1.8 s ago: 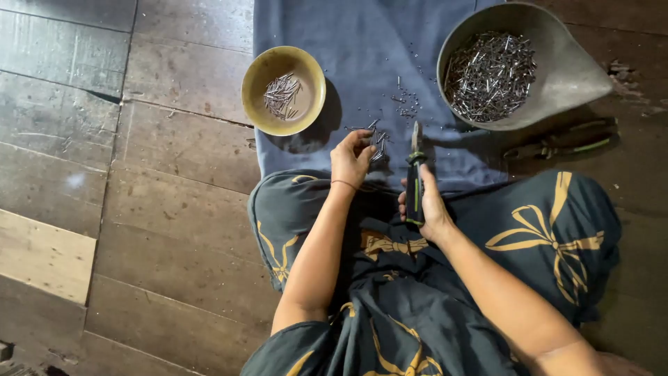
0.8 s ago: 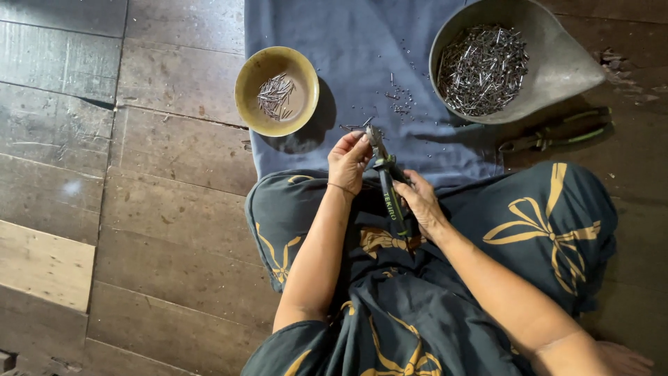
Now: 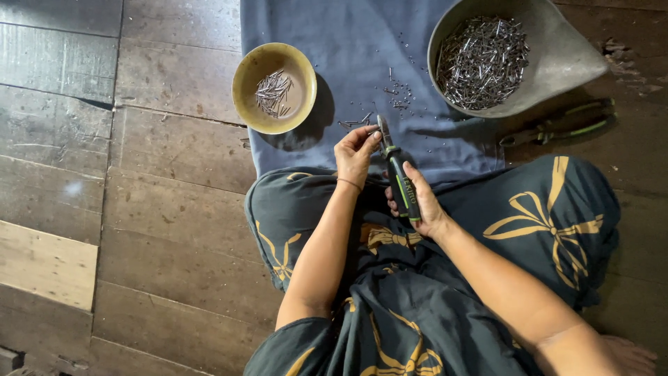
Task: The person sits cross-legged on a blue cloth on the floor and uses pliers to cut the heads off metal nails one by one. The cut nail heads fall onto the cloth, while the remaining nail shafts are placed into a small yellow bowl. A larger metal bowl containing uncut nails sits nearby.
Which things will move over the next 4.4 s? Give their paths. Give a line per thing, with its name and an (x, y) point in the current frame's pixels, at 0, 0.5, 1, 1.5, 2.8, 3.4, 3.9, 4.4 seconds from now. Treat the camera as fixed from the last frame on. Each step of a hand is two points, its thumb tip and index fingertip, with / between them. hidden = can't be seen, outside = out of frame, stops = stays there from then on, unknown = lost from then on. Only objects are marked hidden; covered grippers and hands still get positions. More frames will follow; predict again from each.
left hand: (381, 132)/(377, 126) (382, 132)/(378, 127) (383, 131)/(380, 128) (387, 132)/(384, 133) (377, 133)/(379, 131) (379, 133)/(379, 129) (384, 134)/(380, 130) (386, 141)/(385, 141)
right hand: (406, 162)/(386, 182) (401, 171)/(388, 185) (397, 162)/(374, 168) (385, 174)/(379, 185) (402, 177)/(402, 164) (401, 166)/(391, 178) (407, 157)/(378, 169) (381, 184)/(383, 197)

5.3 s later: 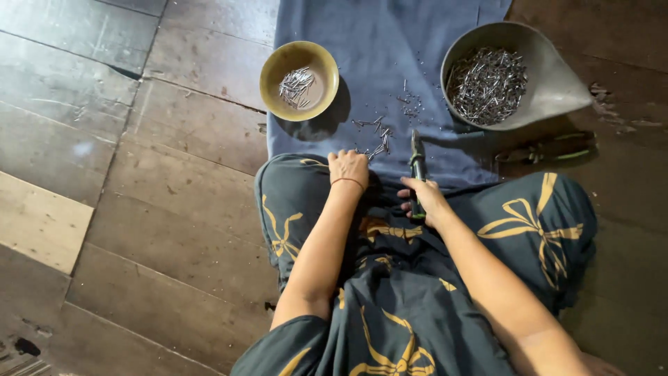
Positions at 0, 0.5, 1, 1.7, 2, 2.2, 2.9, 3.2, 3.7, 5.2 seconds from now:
black and green cutting pliers: (417, 167) (414, 162) (412, 158) (422, 162) (425, 157) (426, 154) (423, 155) (422, 150) (390, 166) (391, 171)
small metal nail: hidden hidden hidden hidden hidden hidden hidden (365, 130) (365, 125) (386, 133)
left hand: (361, 166)/(362, 166) (365, 173)/(360, 173) (349, 154)/(348, 150) (356, 164)/(364, 162) (334, 142)/(334, 129) (329, 144)/(327, 136) (345, 147)/(340, 143) (364, 133)/(367, 115) (361, 126)/(363, 123) (384, 135)/(385, 133)
right hand: (402, 178)/(407, 184) (400, 168)/(407, 175) (397, 166)/(408, 172) (409, 169)/(414, 176) (413, 167)/(416, 174) (413, 165)/(417, 172) (410, 168)/(412, 170) (432, 152)/(412, 161) (391, 184)/(393, 166) (388, 176)/(372, 187)

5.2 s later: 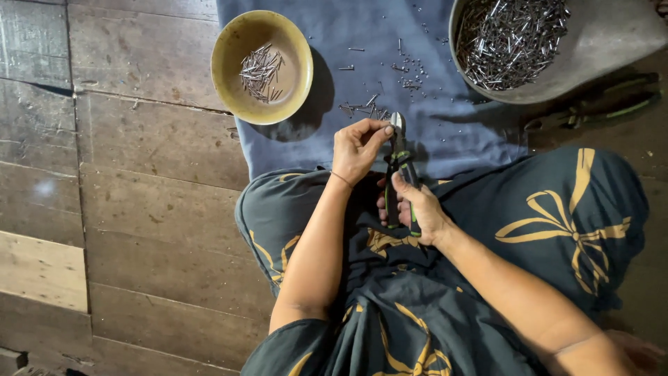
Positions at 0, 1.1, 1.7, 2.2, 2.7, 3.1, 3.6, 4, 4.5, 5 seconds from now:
black and green cutting pliers: (400, 166) (426, 150) (427, 150) (426, 149) (426, 149) (426, 149) (421, 145) (405, 155) stops
small metal nail: hidden hidden hidden hidden hidden hidden (362, 104) (369, 107) (380, 116) (390, 114)
left hand: (390, 128)/(391, 125) (343, 115)/(339, 112) (343, 128)/(340, 120) (349, 124)/(348, 118) (354, 124)/(359, 112) (355, 115)/(352, 100) (360, 109)/(360, 101) (366, 111)/(361, 97) (384, 121)/(374, 102) (389, 120)/(385, 111)
right hand: (396, 173)/(379, 184) (406, 169)/(406, 172) (407, 170)/(405, 171) (405, 170)/(404, 170) (406, 171)/(406, 169) (405, 172)/(406, 169) (435, 144)/(411, 154) (412, 166)/(413, 153) (422, 152)/(404, 162) (424, 151)/(391, 165)

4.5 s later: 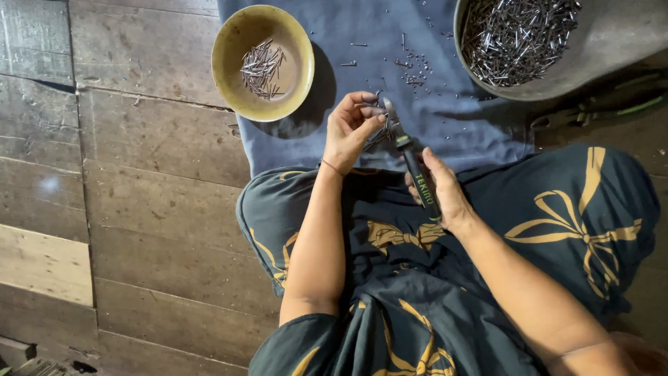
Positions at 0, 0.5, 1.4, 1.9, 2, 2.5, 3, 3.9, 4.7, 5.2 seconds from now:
black and green cutting pliers: (408, 154) (409, 150) (406, 166) (410, 155) (408, 155) (407, 159) (407, 154) (408, 150) (406, 165) (403, 174)
small metal nail: (383, 113) (393, 111) (401, 123) (396, 114) (390, 113) (385, 117) (388, 110) (391, 111) (394, 125) (396, 134)
left hand: (387, 118)/(377, 98) (391, 117)/(388, 108) (399, 125)/(398, 123) (396, 118)/(395, 115) (391, 117)/(391, 114) (392, 119)/(391, 114) (390, 115)/(388, 111) (390, 115)/(387, 111) (393, 129)/(389, 123) (395, 137)/(390, 145)
right hand: (425, 150)/(407, 160) (427, 149)/(394, 163) (390, 182)/(386, 187) (415, 164)/(403, 185) (425, 160)/(412, 153) (411, 173)/(414, 155) (409, 163)/(410, 149) (422, 151)/(398, 167) (409, 172)/(390, 176) (404, 178)/(385, 192)

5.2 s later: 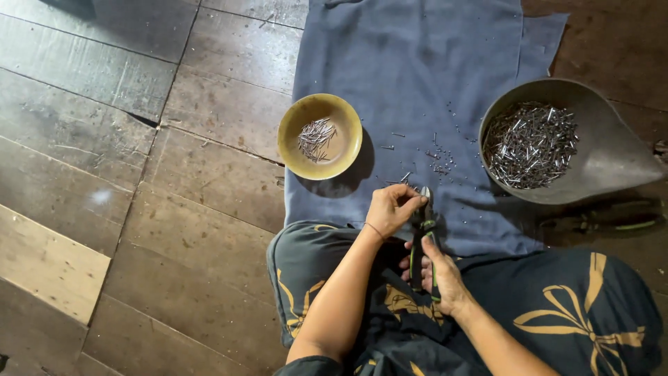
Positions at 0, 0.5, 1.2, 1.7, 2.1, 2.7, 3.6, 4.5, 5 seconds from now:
black and green cutting pliers: (426, 234) (429, 226) (431, 221) (431, 219) (430, 218) (433, 217) (433, 222) (454, 214) (451, 215)
small metal nail: (425, 196) (428, 185) (429, 180) (429, 180) (430, 181) (429, 178) (434, 185) hidden hidden
left hand: (424, 199)/(418, 205) (427, 187)/(423, 188) (427, 182)/(425, 180) (428, 183)/(425, 177) (428, 183)/(424, 178) (428, 178)/(424, 179) (431, 185)/(429, 185) (365, 148)/(357, 141) (384, 173)/(375, 159)
right hand: (427, 238)/(406, 247) (411, 240)/(406, 240) (439, 225)/(413, 232) (435, 230)/(411, 238) (433, 231)/(412, 237) (436, 227)/(418, 237) (426, 230)/(409, 238) (435, 228)/(432, 229) (432, 229)/(432, 230)

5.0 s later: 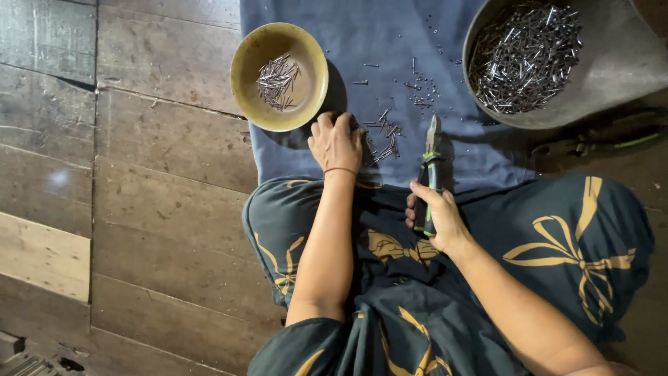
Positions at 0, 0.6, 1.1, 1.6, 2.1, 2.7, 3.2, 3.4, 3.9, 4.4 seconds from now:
black and green cutting pliers: (429, 168) (428, 167) (429, 164) (410, 173) (411, 170) (409, 169) (411, 177) (412, 179) (420, 173) (425, 171)
small metal nail: hidden hidden (379, 123) (385, 122) (397, 131) (403, 133) (409, 139) (408, 140) hidden hidden
left hand: (360, 133)/(348, 119) (361, 137)/(358, 134) (379, 127)/(379, 105) (380, 124)/(380, 120) (398, 134)/(397, 131) (403, 136)/(399, 131) (409, 141)/(406, 138) (407, 142)/(404, 141) (339, 104)/(340, 102) (363, 125)/(366, 120)
right hand: (410, 184)/(412, 186) (409, 185)/(411, 185) (428, 172)/(415, 178) (416, 187)/(413, 177) (423, 173)/(409, 179) (436, 170)/(394, 178) (407, 183)/(391, 190) (396, 191)/(389, 197) (404, 190)/(400, 190) (405, 186)/(406, 197)

